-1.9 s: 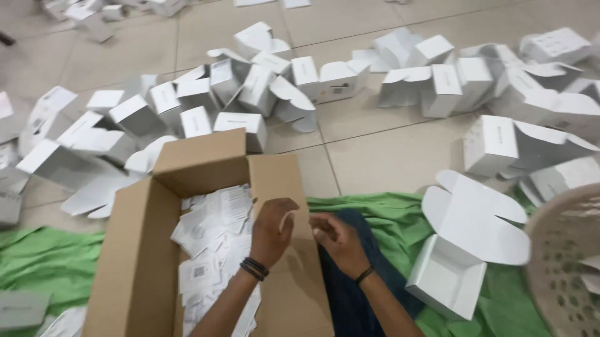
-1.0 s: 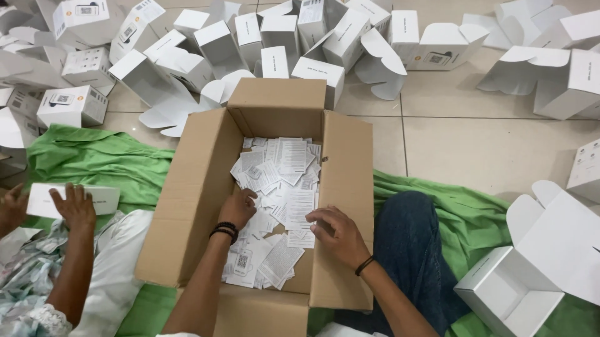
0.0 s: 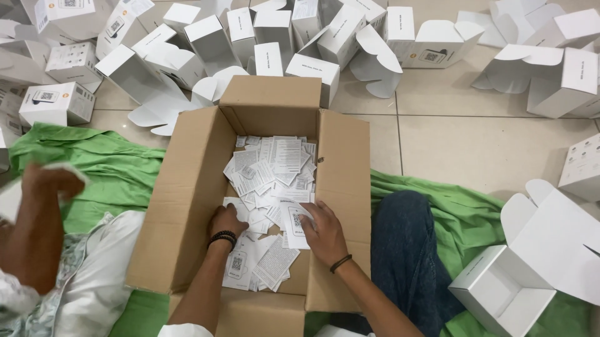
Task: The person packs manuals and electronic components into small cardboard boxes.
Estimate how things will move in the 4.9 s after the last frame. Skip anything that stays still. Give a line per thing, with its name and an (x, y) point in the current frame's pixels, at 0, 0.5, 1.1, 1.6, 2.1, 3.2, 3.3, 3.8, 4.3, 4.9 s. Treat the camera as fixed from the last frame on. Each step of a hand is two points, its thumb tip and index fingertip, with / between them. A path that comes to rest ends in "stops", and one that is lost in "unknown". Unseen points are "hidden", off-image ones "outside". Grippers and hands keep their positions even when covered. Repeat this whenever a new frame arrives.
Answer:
white product box with flap lid: (525, 262) (525, 262) (525, 262) (525, 262) (525, 262) (525, 262) (525, 262) (525, 262) (535, 263) (544, 256)
paper manuals with QR code: (296, 225) (298, 226) (298, 226) (297, 226) (298, 226) (288, 217) (296, 217) (409, 232) (524, 302) (524, 302)
left hand: (246, 226)/(233, 214) (248, 224)/(244, 224) (252, 231)/(233, 218) (253, 232)/(230, 212) (256, 234)/(234, 228) (223, 241)/(226, 231) (220, 239)/(224, 233) (287, 201)/(280, 195) (545, 290)/(544, 270) outside
right hand: (302, 218)/(303, 206) (303, 218)/(303, 207) (304, 219)/(304, 207) (304, 218)/(303, 208) (304, 219)/(304, 209) (290, 217)/(302, 191) (297, 215)/(298, 204) (417, 236)/(415, 223) (565, 322)/(589, 322) outside

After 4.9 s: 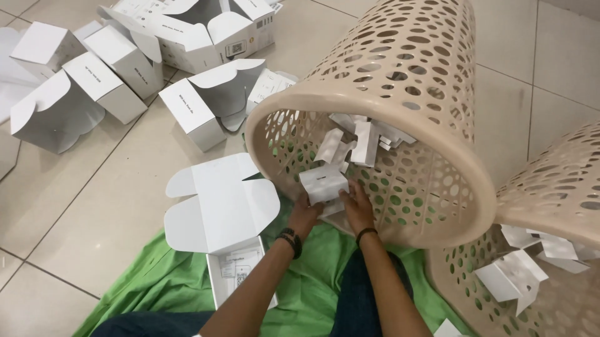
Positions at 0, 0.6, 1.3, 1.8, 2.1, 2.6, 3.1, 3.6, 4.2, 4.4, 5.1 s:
white product box with flap lid: (228, 229) (228, 229) (228, 229) (226, 240) (230, 237) (231, 243) (230, 238) (226, 234) (226, 230) (225, 233) (224, 225)
folded white cardboard insert: (324, 185) (266, 270) (240, 266) (227, 287) (232, 284) (233, 288) (235, 282) (231, 276) (231, 267) (238, 269) (240, 286)
left hand: (325, 203)/(318, 197) (245, 271)/(248, 255) (226, 289)/(229, 270) (210, 270)/(211, 252) (224, 265)/(223, 252) (214, 275)/(208, 260) (216, 261)/(212, 256) (215, 255)/(208, 252) (211, 256)/(208, 255) (224, 260)/(221, 259) (490, 294)/(487, 284)
right hand: (342, 191)/(348, 182) (310, 257)/(288, 242) (235, 312)/(239, 300) (247, 314)/(246, 307) (255, 293)/(255, 288) (260, 294)/(260, 268) (261, 291)/(259, 268) (259, 286)/(257, 277) (253, 293)/(250, 271) (253, 296)/(255, 281) (508, 289)/(524, 277)

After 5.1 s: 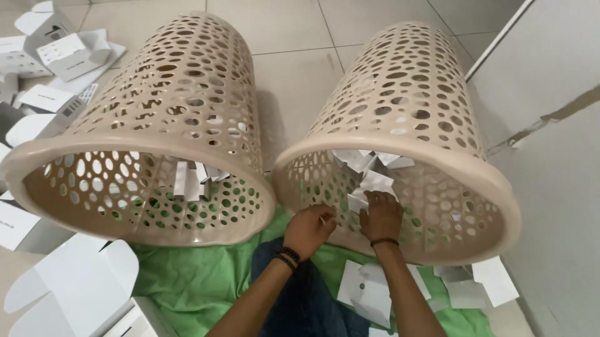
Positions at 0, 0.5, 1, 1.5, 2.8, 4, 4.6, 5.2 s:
white product box with flap lid: (94, 300) (94, 300) (94, 300) (94, 300) (94, 300) (97, 319) (102, 317) (95, 321)
white cardboard insert with round hole: (372, 191) (236, 234) outside outside outside outside outside outside
left hand: (333, 223)/(332, 216) (227, 271)/(192, 225) outside/(42, 336) outside outside outside outside outside
right hand: (362, 208)/(367, 193) (222, 266)/(223, 247) (126, 336)/(120, 273) outside/(131, 296) outside/(127, 314) outside/(127, 328) outside outside

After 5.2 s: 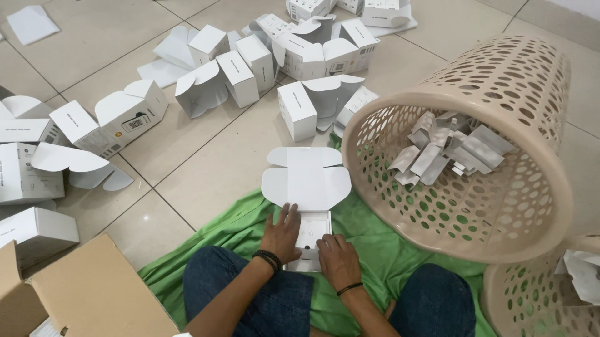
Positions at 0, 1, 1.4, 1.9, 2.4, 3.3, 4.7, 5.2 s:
left hand: (298, 255)/(296, 215) (301, 246)/(304, 220) (298, 256)/(306, 225) (301, 241)/(304, 223) (305, 242)/(306, 229) (302, 241)/(309, 217) (289, 240)/(290, 220) (299, 239)/(288, 212)
right hand: (322, 253)/(319, 244) (328, 255)/(327, 237) (322, 258)/(321, 258) (316, 263)/(320, 266) (306, 277)/(317, 256) (325, 254)/(318, 239) (327, 254)/(324, 240) (330, 238)/(336, 227)

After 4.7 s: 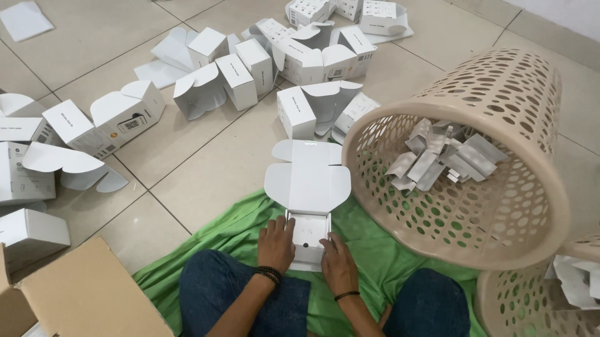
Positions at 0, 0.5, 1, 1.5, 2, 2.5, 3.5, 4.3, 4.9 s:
white product box with flap lid: (307, 208) (308, 208) (311, 214) (313, 217) (309, 220) (312, 251) (313, 248) (314, 249) (313, 266)
white cardboard insert with round hole: (307, 238) (308, 235) (310, 243) (310, 243) (310, 243) (311, 268) hidden hidden hidden
left hand: (289, 243)/(291, 223) (299, 241)/(288, 214) (268, 179)/(286, 184) (296, 201)/(288, 203) (282, 212)/(277, 202) (288, 250)/(281, 245) (291, 252)/(290, 250) (284, 262)/(288, 247) (305, 262)/(277, 234)
right hand: (327, 256)/(324, 242) (330, 240)/(336, 229) (359, 184)/(339, 184) (337, 201)/(338, 195) (334, 204)/(341, 188) (331, 243)/(337, 231) (332, 246)/(336, 236) (344, 261)/(344, 250) (334, 280)/(327, 260)

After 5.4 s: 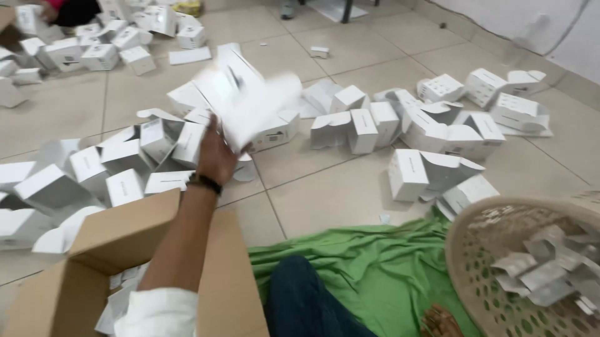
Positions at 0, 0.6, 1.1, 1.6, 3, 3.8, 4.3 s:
white product box with flap lid: (220, 141) (220, 141) (213, 138) (225, 150) (442, 297) (404, 281) (415, 279)
left hand: (211, 115)/(227, 114) (255, 170)/(248, 167) (240, 160)/(236, 167) (234, 157)/(237, 161) (440, 295)/(439, 289) (377, 294)/(374, 281) (342, 309)/(337, 284)
right hand: (441, 308)/(435, 308) (379, 274)/(374, 269) (288, 275)/(290, 269) (293, 273)/(296, 266) (451, 311)/(448, 309) (414, 313)/(433, 295) (383, 293)/(401, 272)

